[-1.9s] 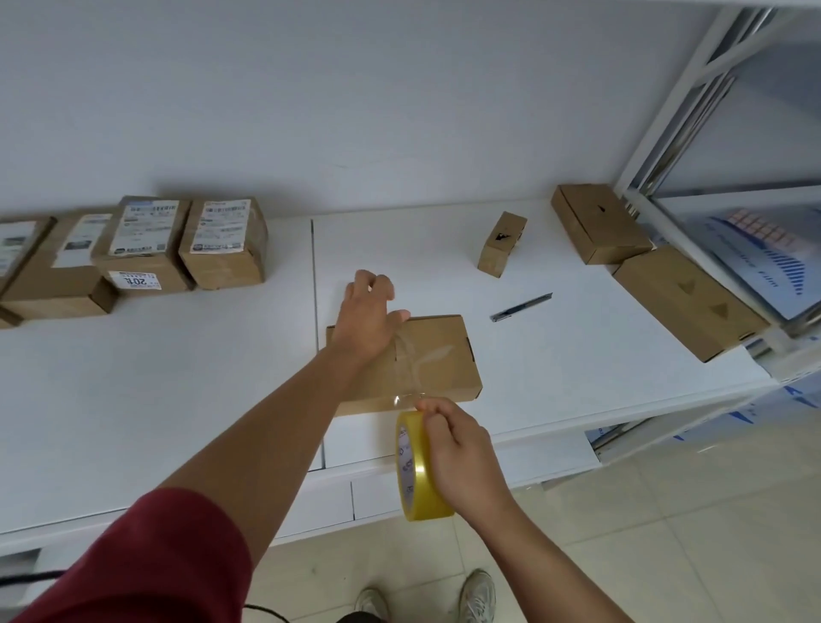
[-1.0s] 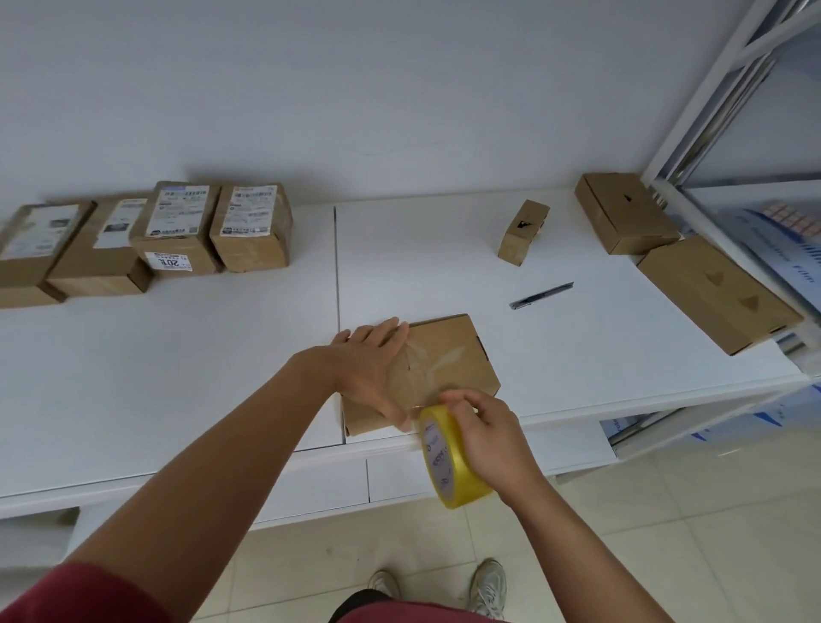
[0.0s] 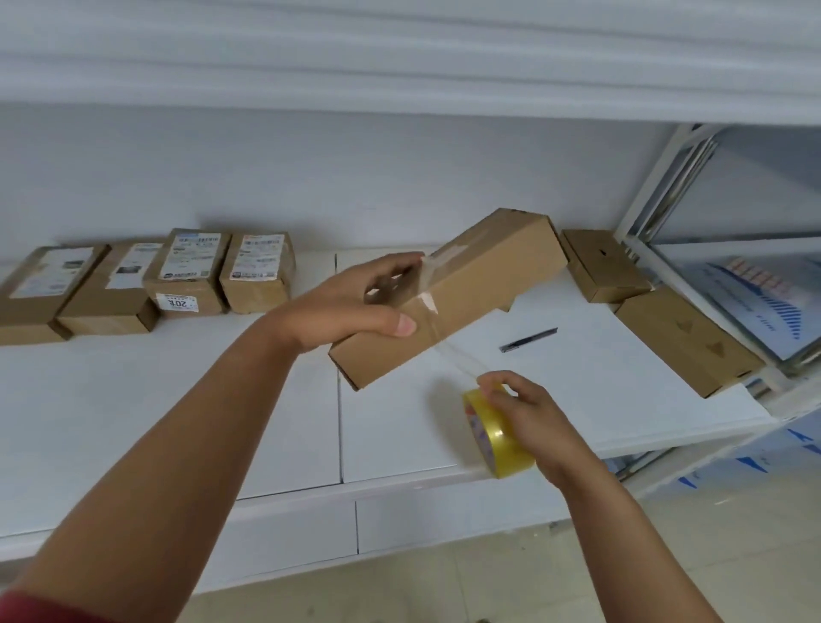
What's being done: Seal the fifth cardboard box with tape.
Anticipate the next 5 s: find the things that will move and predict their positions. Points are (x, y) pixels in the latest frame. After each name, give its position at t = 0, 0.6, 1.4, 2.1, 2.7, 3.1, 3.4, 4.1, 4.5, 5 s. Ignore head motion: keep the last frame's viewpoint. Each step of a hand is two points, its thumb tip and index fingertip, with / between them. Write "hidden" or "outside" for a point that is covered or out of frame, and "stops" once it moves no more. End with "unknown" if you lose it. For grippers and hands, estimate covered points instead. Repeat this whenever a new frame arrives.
flat cardboard box with shipping label: (449, 295) (361, 284) (451, 335) (482, 476) (449, 467) (442, 415) (435, 384) (397, 343) (383, 313) (399, 312)
yellow packing tape roll: (498, 432) (516, 457) (503, 402) (479, 363) (460, 311) (455, 286) (456, 288) (471, 332) (476, 358) (483, 372)
left hand: (406, 329)/(428, 263) (361, 315)/(330, 258) (407, 354)/(440, 327) (397, 456)/(472, 435) (441, 488)/(449, 424) (428, 447)/(439, 372) (429, 416)/(432, 339) (407, 375)/(397, 306) (401, 342)/(371, 281) (400, 342)/(389, 275)
right hand: (482, 386)/(473, 382) (496, 409)/(481, 415) (496, 372)/(484, 364) (472, 328)/(472, 330) (459, 292)/(464, 271) (454, 279)/(461, 243) (458, 286)/(466, 246) (487, 316)/(482, 285) (489, 339)/(480, 322) (481, 357)/(475, 342)

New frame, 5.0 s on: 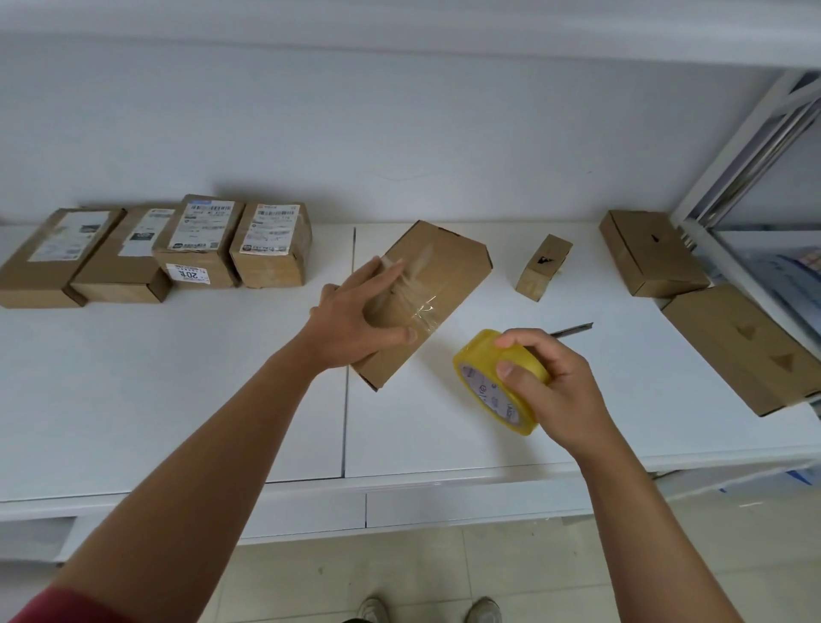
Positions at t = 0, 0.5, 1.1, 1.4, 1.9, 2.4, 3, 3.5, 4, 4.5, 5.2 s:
flat cardboard box with shipping label: (413, 302) (384, 330) (372, 331) (372, 331) (372, 331) (376, 341) stops
yellow packing tape roll: (502, 382) (505, 395) (508, 399) (513, 398) (518, 398) (522, 398) (522, 395) (525, 399) (532, 397) (520, 399) (525, 403)
slim metal utility knife: (566, 331) (566, 331) (566, 331) (566, 331) (566, 331) (566, 331) (566, 331) (557, 338) (543, 298) (496, 286) (490, 305)
left hand: (412, 336)/(404, 259) (394, 349)/(373, 297) (429, 375)/(460, 346) (460, 356)/(451, 364) (464, 347)/(459, 352) (430, 338)/(394, 294) (423, 337)/(377, 307) (454, 348)/(443, 333) (502, 372)/(496, 361) (478, 375)/(475, 371) (457, 352)/(467, 361)
right hand: (501, 365)/(495, 347) (506, 376)/(484, 359) (480, 385)/(476, 357) (486, 388)/(485, 351) (491, 383)/(490, 350) (503, 376)/(499, 343) (506, 374)/(501, 335) (571, 331)/(558, 323) (553, 305)/(544, 296) (491, 287)/(501, 268) (484, 301)/(490, 284)

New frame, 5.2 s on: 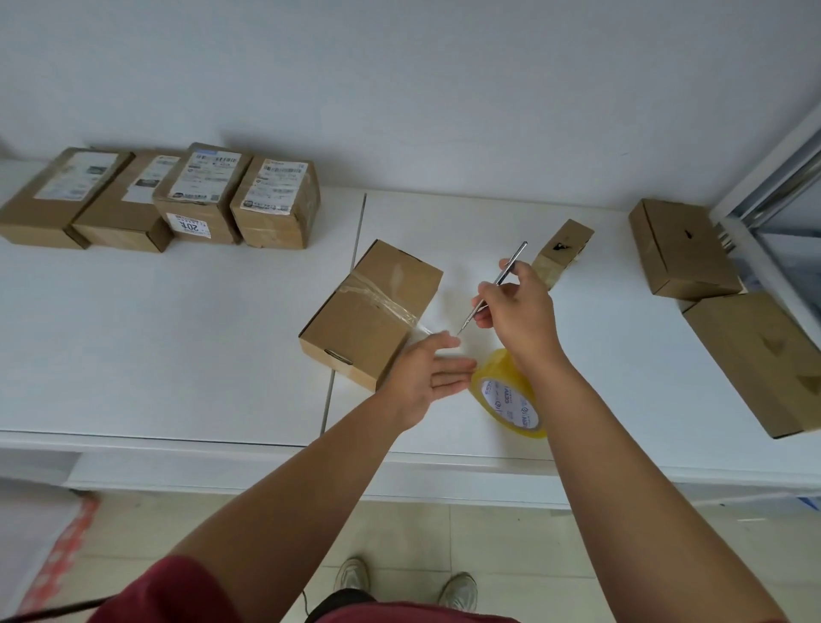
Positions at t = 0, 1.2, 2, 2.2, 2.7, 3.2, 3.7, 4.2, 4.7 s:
flat cardboard box with shipping label: (371, 313) (385, 306) stops
yellow packing tape roll: (509, 393) (509, 393) (509, 393) (509, 393) (509, 393) (509, 393) (509, 393) (514, 368) (510, 380)
slim metal utility knife: (493, 288) (467, 300) (477, 297) (470, 301) (512, 273) (563, 262) (535, 333) stops
left hand: (452, 334)/(463, 345) (412, 324)/(429, 334) (414, 312)/(411, 277) (413, 312)/(410, 277) (430, 325)/(413, 278) (421, 333)/(413, 277) (412, 333)/(411, 276) (414, 340)/(406, 274) (413, 336)/(392, 275)
right hand: (487, 283)/(495, 266) (453, 299)/(468, 297) (462, 297)/(477, 294) (456, 302)/(471, 298) (494, 271)/(510, 274) (557, 258)/(561, 255) (541, 346)/(528, 334) (489, 391)/(504, 336) (471, 413)/(484, 368)

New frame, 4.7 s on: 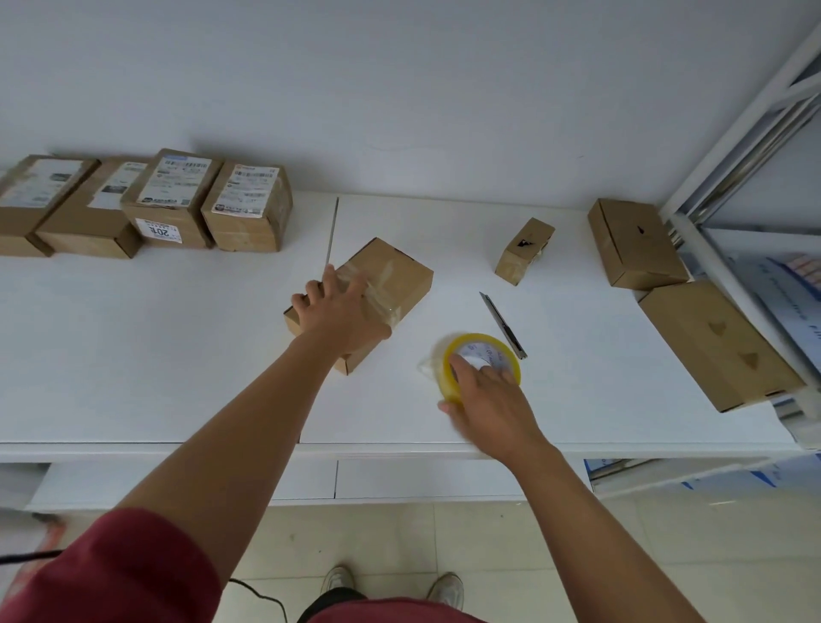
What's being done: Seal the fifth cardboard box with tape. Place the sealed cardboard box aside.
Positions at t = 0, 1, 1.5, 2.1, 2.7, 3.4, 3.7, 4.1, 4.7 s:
flat cardboard box with shipping label: (361, 303) (259, 351) (259, 383) (266, 380) (264, 383) (267, 380) (183, 297) (119, 330) outside
left hand: (387, 332)/(365, 274) (296, 319)/(290, 303) (260, 322)/(260, 325) (250, 323)/(249, 348) (244, 319)/(236, 348) (212, 341)/(212, 361) (131, 233)/(153, 259) (173, 389)/(200, 306) outside
right hand: (444, 402)/(456, 359) (370, 313)/(377, 306) (322, 335)/(327, 309) (277, 322)/(302, 319) (287, 312)/(304, 320) (339, 324)/(371, 340) (316, 271)/(332, 294) (265, 246)/(240, 267) (45, 283)/(30, 291)

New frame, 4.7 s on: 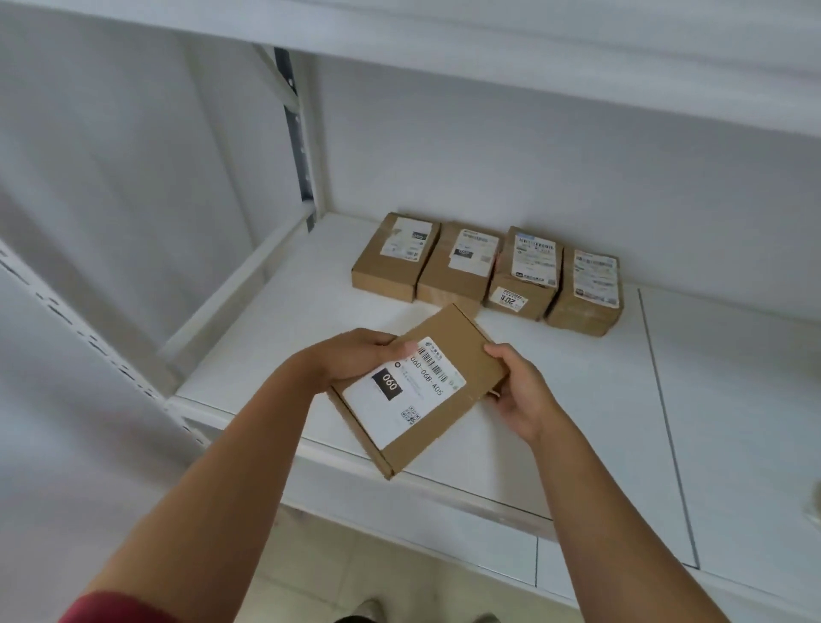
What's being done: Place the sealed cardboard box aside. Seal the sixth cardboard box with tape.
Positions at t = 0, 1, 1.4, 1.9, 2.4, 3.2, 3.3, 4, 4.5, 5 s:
flat cardboard box with shipping label: (417, 388) (357, 335) (352, 326) (424, 339) stops
left hand: (416, 342)/(420, 360) (343, 304)/(330, 320) (417, 289)/(398, 277) outside outside outside outside outside outside outside
right hand: (484, 347)/(473, 351) (384, 337)/(376, 331) (446, 334)/(460, 324) outside outside outside outside outside outside outside

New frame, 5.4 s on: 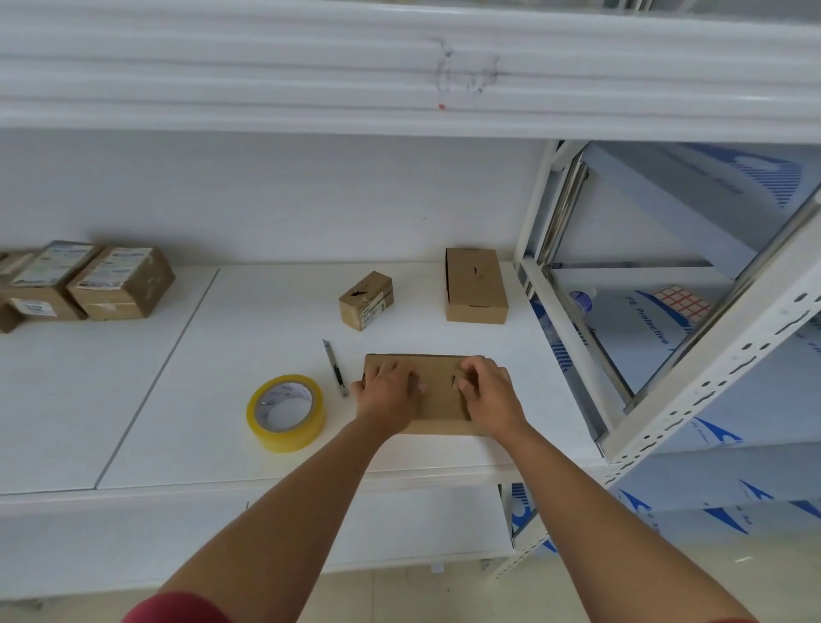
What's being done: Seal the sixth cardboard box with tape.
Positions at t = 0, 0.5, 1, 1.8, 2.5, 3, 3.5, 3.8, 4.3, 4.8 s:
yellow packing tape roll: (286, 411) (286, 411) (286, 411) (288, 410) (275, 403) (297, 349) (336, 348) (351, 350) (382, 345) (311, 360)
flat cardboard box with two punctures: (426, 393) (427, 392) (425, 393) (400, 393) stops
left hand: (418, 378)/(416, 378) (418, 393)/(416, 392) (427, 401)/(422, 378) (229, 421)/(248, 389) (242, 406)/(243, 410) (249, 338)/(254, 326) (279, 323)/(291, 321) (289, 319)/(302, 310) (322, 321)/(324, 326) (224, 330)/(223, 327)
right hand: (466, 379)/(461, 378) (464, 396)/(462, 384) (452, 400)/(460, 373) (294, 443)/(293, 425) (276, 424)/(278, 402) (296, 359)/(297, 355) (352, 350)/(344, 349) (379, 345)/(355, 335) (391, 334)/(393, 344) (294, 330)/(323, 350)

